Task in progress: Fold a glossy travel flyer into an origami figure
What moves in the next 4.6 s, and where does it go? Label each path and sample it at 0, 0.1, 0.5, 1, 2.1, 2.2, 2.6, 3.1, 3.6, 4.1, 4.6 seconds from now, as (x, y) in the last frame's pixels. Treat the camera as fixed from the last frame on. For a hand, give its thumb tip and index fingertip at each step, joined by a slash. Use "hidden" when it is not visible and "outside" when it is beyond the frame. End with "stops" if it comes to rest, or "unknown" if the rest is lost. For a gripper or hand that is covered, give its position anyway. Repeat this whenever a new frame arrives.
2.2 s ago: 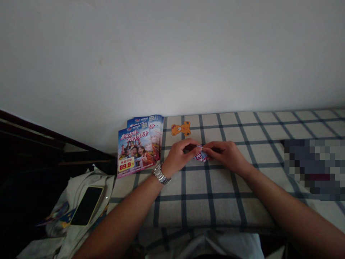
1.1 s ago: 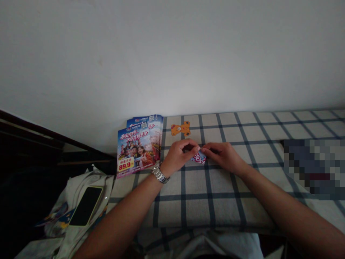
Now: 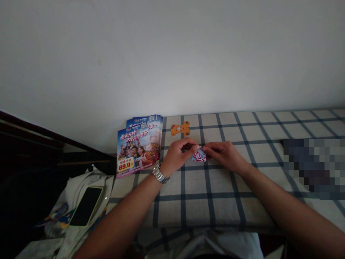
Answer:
left hand: (200, 147)/(198, 149) (200, 148)/(199, 149) (200, 146)/(198, 148) (199, 146)/(197, 146) (200, 149)/(200, 150) (201, 149)/(200, 150) (200, 149)/(200, 150) (200, 149)/(200, 151) (200, 147)/(200, 142) (196, 146)/(196, 145) (199, 149)/(198, 148)
right hand: (203, 149)/(205, 158) (204, 149)/(205, 157) (202, 152)/(200, 153) (202, 155)/(201, 158) (201, 153)/(201, 156) (202, 153)/(204, 158) (202, 153)/(205, 160) (203, 151)/(199, 151) (205, 146)/(205, 150) (205, 147)/(202, 148) (204, 149)/(202, 149)

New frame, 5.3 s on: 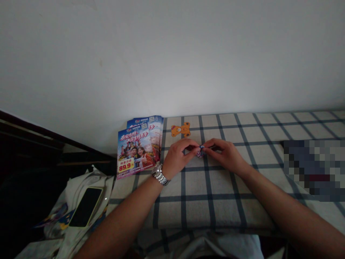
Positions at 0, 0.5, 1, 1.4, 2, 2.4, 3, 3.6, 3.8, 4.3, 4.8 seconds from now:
left hand: (200, 149)/(199, 149) (195, 143)/(194, 142) (192, 144)/(196, 144) (191, 146)/(196, 145) (193, 150)/(191, 148) (192, 148)/(192, 145) (193, 148)/(195, 147) (199, 151)/(198, 148) (199, 151)/(198, 149) (199, 149)/(198, 151) (196, 147)/(195, 148)
right hand: (204, 150)/(203, 150) (208, 145)/(205, 142) (209, 144)/(207, 141) (211, 146)/(206, 146) (210, 148)/(211, 148) (211, 147)/(211, 147) (205, 152)/(201, 143) (204, 151)/(202, 148) (205, 150)/(203, 149) (205, 150)/(203, 149) (203, 157)/(200, 150)

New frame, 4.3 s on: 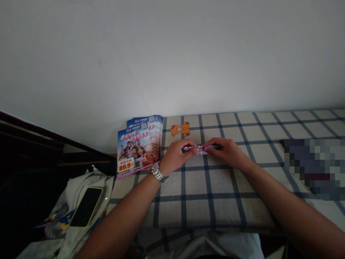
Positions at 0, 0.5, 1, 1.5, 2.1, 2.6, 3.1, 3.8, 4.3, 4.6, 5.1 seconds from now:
right hand: (205, 149)/(203, 148) (203, 156)/(200, 150) (205, 154)/(203, 150) (205, 150)/(203, 148) stops

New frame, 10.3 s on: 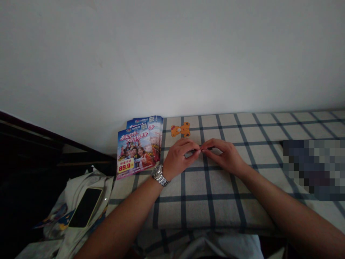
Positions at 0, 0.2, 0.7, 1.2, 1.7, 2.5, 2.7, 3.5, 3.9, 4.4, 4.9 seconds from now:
right hand: (204, 152)/(202, 152) (204, 152)/(202, 151) (204, 152)/(202, 150) (204, 151)/(204, 152) (206, 148)/(205, 147) (204, 150)/(203, 150) (204, 149)/(204, 149) (205, 148)/(203, 149) (205, 147)/(203, 147) (204, 152)/(201, 150) (204, 150)/(203, 144)

